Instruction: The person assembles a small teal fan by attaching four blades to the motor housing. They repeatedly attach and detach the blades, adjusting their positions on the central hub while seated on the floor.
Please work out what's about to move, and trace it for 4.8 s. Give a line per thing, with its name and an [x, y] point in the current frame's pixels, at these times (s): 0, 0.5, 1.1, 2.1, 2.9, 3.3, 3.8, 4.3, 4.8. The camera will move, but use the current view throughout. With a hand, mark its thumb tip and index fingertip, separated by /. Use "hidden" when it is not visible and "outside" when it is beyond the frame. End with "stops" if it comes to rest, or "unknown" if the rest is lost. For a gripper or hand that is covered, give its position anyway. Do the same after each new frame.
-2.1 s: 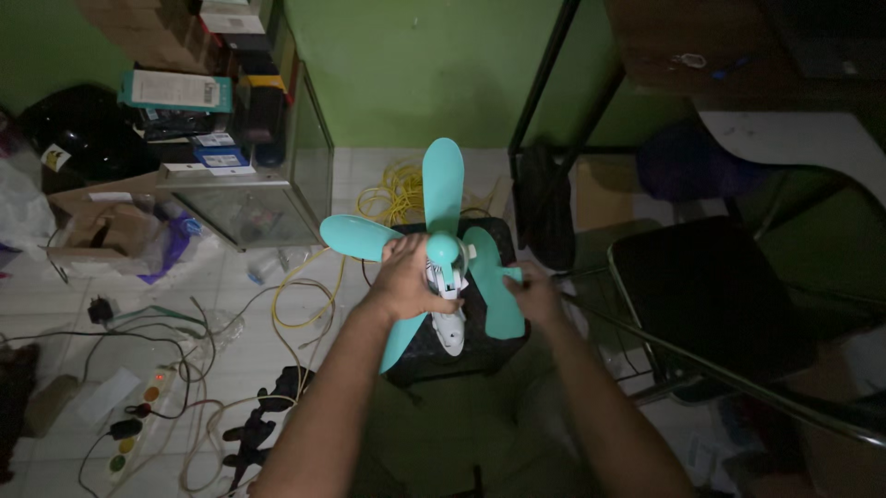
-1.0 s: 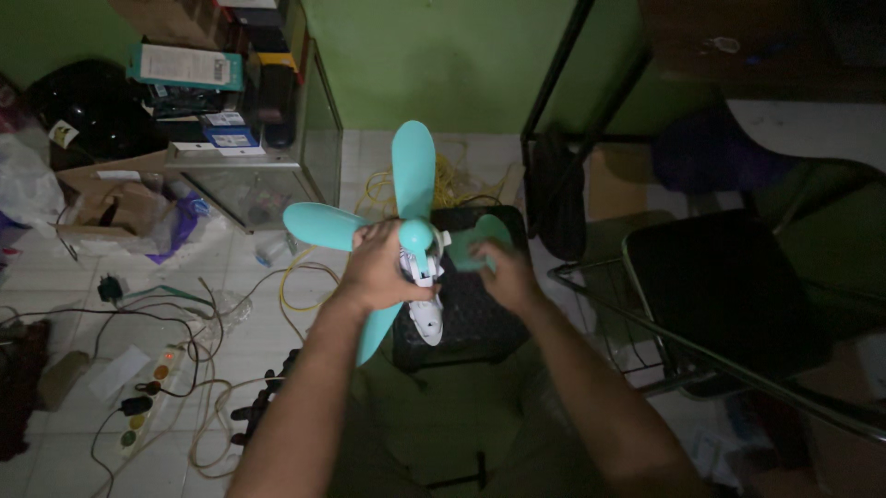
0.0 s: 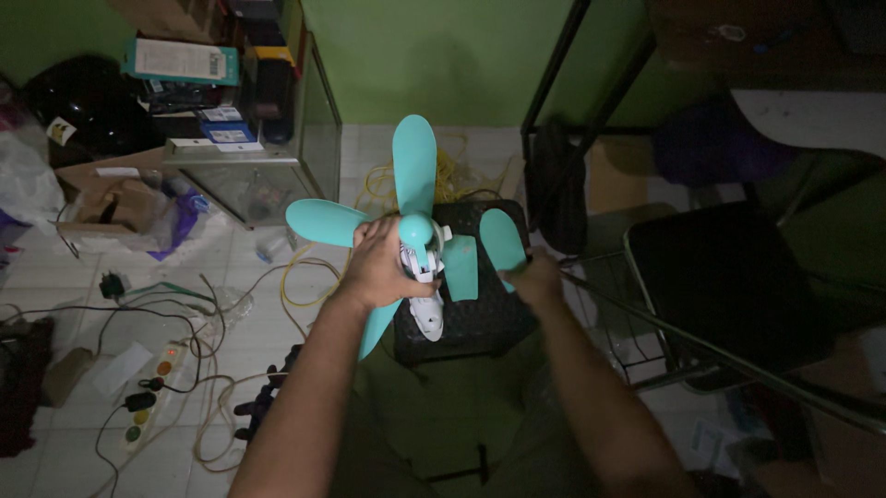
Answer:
teal fan blade with round sticker: [504, 246] [504, 240] [488, 268] stops
teal fan blade: [415, 163] [415, 163] [445, 173] [505, 177] [501, 180] [525, 213] [537, 256] [545, 258] [546, 246]
teal fan blade: [325, 221] [326, 220] [351, 200] [398, 187] [399, 189] [429, 185] [453, 200] stops
teal fan blade: [378, 326] [377, 325] [367, 313] [341, 280] [340, 280] [344, 243] [360, 231] [366, 231] [367, 230]
left hand: [432, 289]/[417, 224] [430, 290]/[416, 225] [422, 297]/[429, 225] [450, 283]/[442, 231] [447, 282]/[443, 237] [432, 285]/[432, 243] [448, 287]/[421, 248] [446, 284]/[426, 262] [446, 286]/[427, 260]
right hand: [503, 273]/[529, 251] [500, 292]/[496, 239] [490, 227]/[505, 194] [463, 220]/[456, 217] [459, 227]/[461, 223] [486, 272]/[456, 233] [462, 292]/[461, 255] [466, 292]/[460, 257] [477, 293]/[464, 259]

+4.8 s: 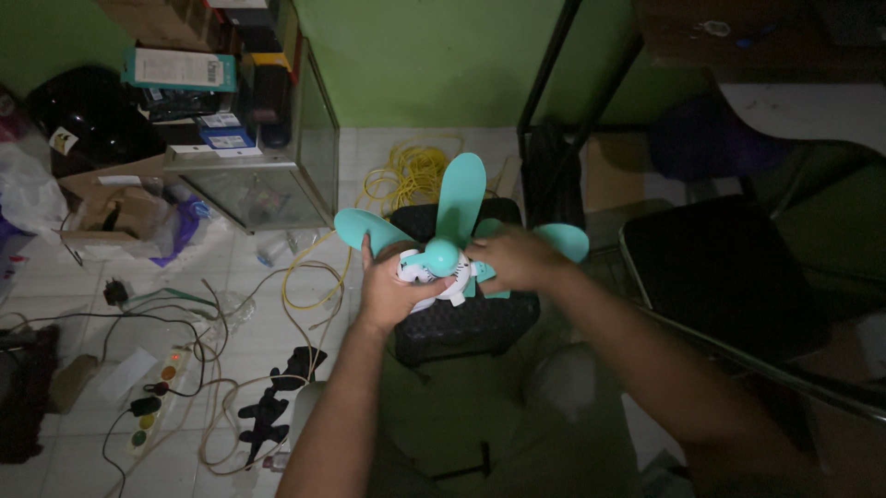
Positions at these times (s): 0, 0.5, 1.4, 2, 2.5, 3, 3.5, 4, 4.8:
teal fan blade: [551, 245] [543, 282] [535, 231] [518, 255] stops
teal fan blade: [461, 196] [461, 202] [461, 201] [462, 201] [464, 203] [468, 209] [477, 207] stops
left hand: [450, 286]/[430, 260] [450, 286]/[428, 259] [449, 286]/[429, 260] [449, 287]/[429, 261] [449, 287]/[431, 263] [446, 294]/[430, 264] [446, 294]/[429, 244] [466, 299]/[402, 234] [461, 299]/[418, 255]
right hand: [481, 292]/[468, 258] [508, 245]/[495, 226] [554, 257]/[542, 249] [525, 300]/[518, 290] [531, 305]/[518, 290] [512, 236]/[515, 218] [466, 241]/[460, 239] [462, 239]/[461, 233] [467, 245]/[468, 235]

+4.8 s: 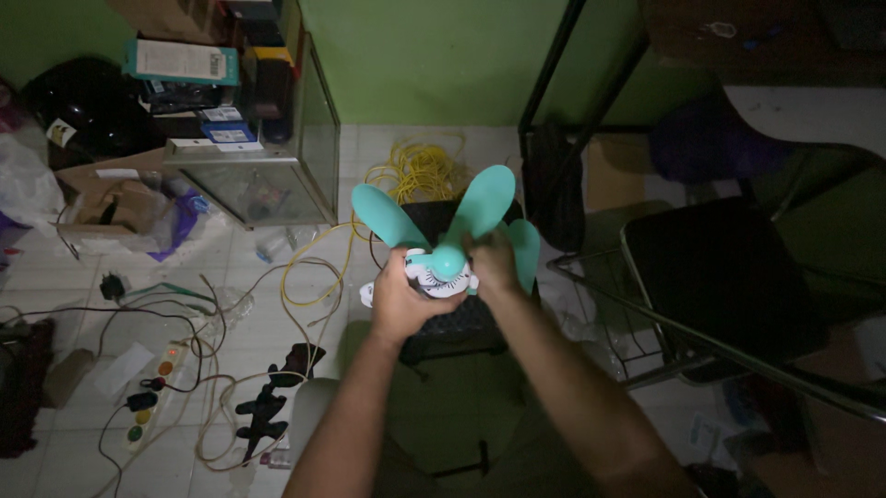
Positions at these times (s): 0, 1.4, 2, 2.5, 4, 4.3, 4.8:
white clip fan body with teal cap: [440, 275] [441, 278] [440, 276] [439, 278] [411, 292] stops
teal fan blade: [482, 203] [461, 178] [444, 202] [443, 215] stops
teal fan blade: [386, 219] [390, 217] [389, 215] [393, 214] [430, 218] [433, 215] [476, 174]
left hand: [462, 295]/[419, 250] [461, 304]/[418, 258] [462, 302]/[416, 256] [458, 308]/[421, 253] [441, 315]/[390, 258] [442, 317]/[389, 260] [437, 311]/[386, 253]
right hand: [468, 240]/[469, 230] [507, 192]/[500, 183] [480, 226]/[485, 226] [476, 218]/[469, 203] [423, 253]/[422, 239] [425, 247]/[426, 236] [479, 212]/[485, 203]

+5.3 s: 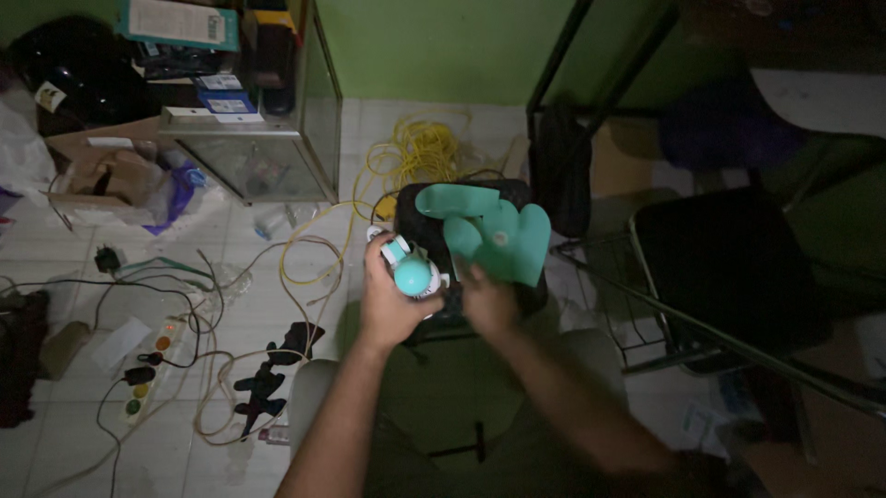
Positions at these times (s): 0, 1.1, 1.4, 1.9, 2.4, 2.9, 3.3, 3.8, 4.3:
white clip fan body with teal cap: [411, 273] [401, 271] [400, 277] [386, 286] [399, 285] [394, 283] [395, 284] [405, 283] [396, 291]
teal fan blade: [464, 246] [438, 260] [431, 276] stops
left hand: [441, 295]/[390, 234] [437, 286]/[378, 230] [431, 294]/[369, 223] [361, 235]/[390, 249] [353, 235]/[396, 255] [304, 273]/[384, 236] [391, 288]/[407, 276] [413, 291]/[430, 293] [396, 277]/[386, 254]
right hand: [468, 286]/[458, 258] [438, 295]/[441, 261] [414, 340]/[424, 255] [426, 307]/[413, 290] [518, 354]/[451, 299] [473, 369]/[451, 302] [482, 348]/[434, 323] [428, 384]/[425, 337] [411, 414]/[410, 359]

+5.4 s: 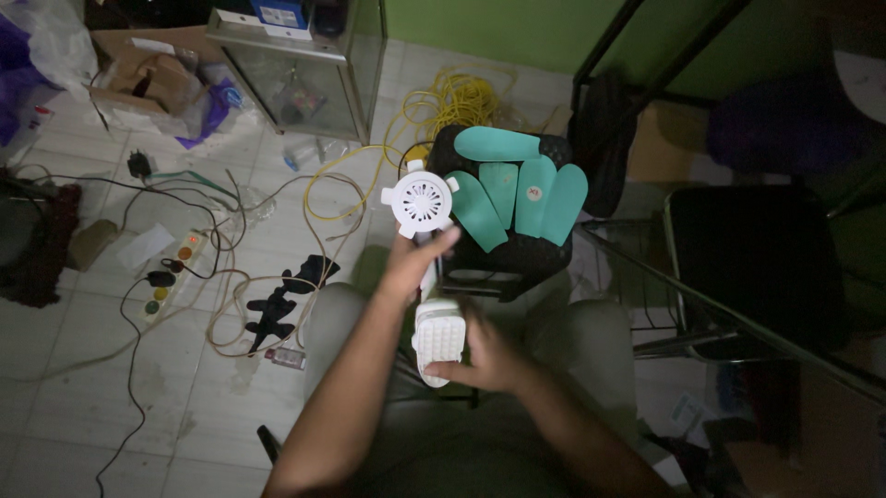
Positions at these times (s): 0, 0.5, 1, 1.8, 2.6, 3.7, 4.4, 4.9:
white clip fan body with teal cap: [422, 224] [416, 222] [431, 227] [451, 228] [465, 241] stops
teal fan blade: [563, 203] [563, 203] [563, 210] [581, 211] [547, 156] [536, 182] stops
left hand: [445, 229]/[434, 207] [423, 218]/[426, 205] [437, 223]/[433, 209] [461, 228]/[432, 203] [474, 253]/[449, 205] [468, 244]/[444, 214] stops
right hand: [427, 373]/[432, 302] [479, 298]/[469, 264] [566, 204]/[598, 175] [588, 219]/[603, 210] [533, 176]/[557, 151] [528, 192]/[540, 174] [524, 193]/[537, 173] [528, 188]/[546, 172]

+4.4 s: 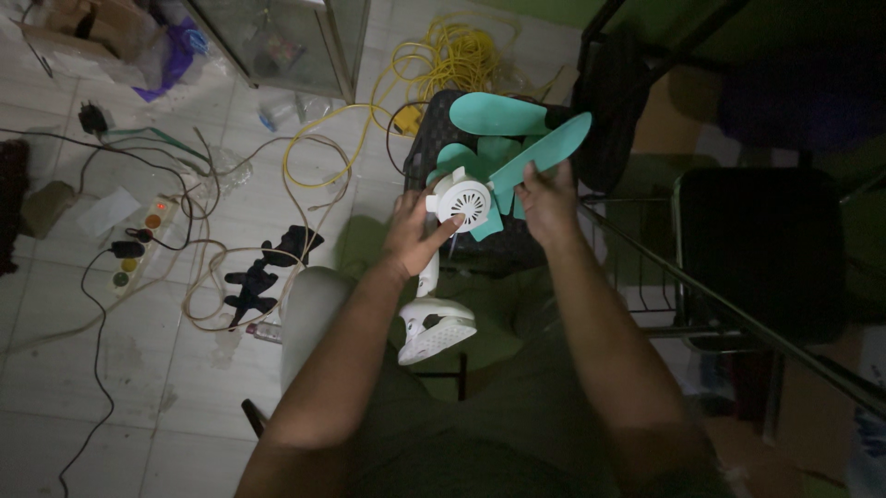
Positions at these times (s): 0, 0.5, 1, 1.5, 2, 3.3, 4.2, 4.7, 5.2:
teal fan blade with round sticker: [532, 142] [532, 142] [532, 142] [532, 142] [532, 142] [532, 142] [633, 170] [562, 134] [534, 142]
teal fan blade: [543, 154] [545, 153] [542, 157] [544, 155] [541, 166] [534, 160] [541, 195] [534, 215] [524, 222]
left hand: [461, 223]/[440, 186] [460, 224]/[438, 186] [460, 224]/[440, 187] [460, 229]/[444, 187] [461, 229]/[447, 192] [457, 227]/[443, 190] [460, 228]/[448, 185] [464, 237]/[454, 190] [465, 243]/[456, 197]
right hand: [526, 166]/[540, 143] [531, 160]/[550, 143] [524, 168]/[541, 144] [525, 173]/[542, 145] [522, 176]/[532, 155] [554, 171]/[559, 165] [599, 183]/[623, 170] [531, 162]/[548, 133] [513, 175]/[530, 137]

